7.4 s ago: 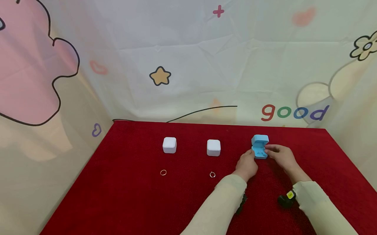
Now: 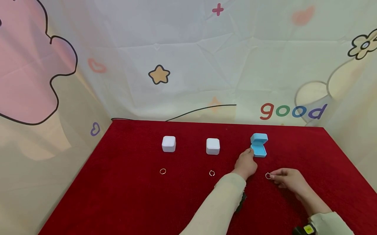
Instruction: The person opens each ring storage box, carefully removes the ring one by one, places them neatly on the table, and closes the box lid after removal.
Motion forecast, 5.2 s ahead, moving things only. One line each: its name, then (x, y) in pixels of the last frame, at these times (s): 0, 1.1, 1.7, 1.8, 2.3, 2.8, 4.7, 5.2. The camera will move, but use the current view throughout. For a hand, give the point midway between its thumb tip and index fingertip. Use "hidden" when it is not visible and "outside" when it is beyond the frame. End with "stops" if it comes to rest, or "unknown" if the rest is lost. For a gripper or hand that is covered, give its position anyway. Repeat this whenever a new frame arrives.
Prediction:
right hand: (266, 172) (265, 173) (265, 172) (265, 172) (265, 170) (268, 164) (261, 132) (260, 135)

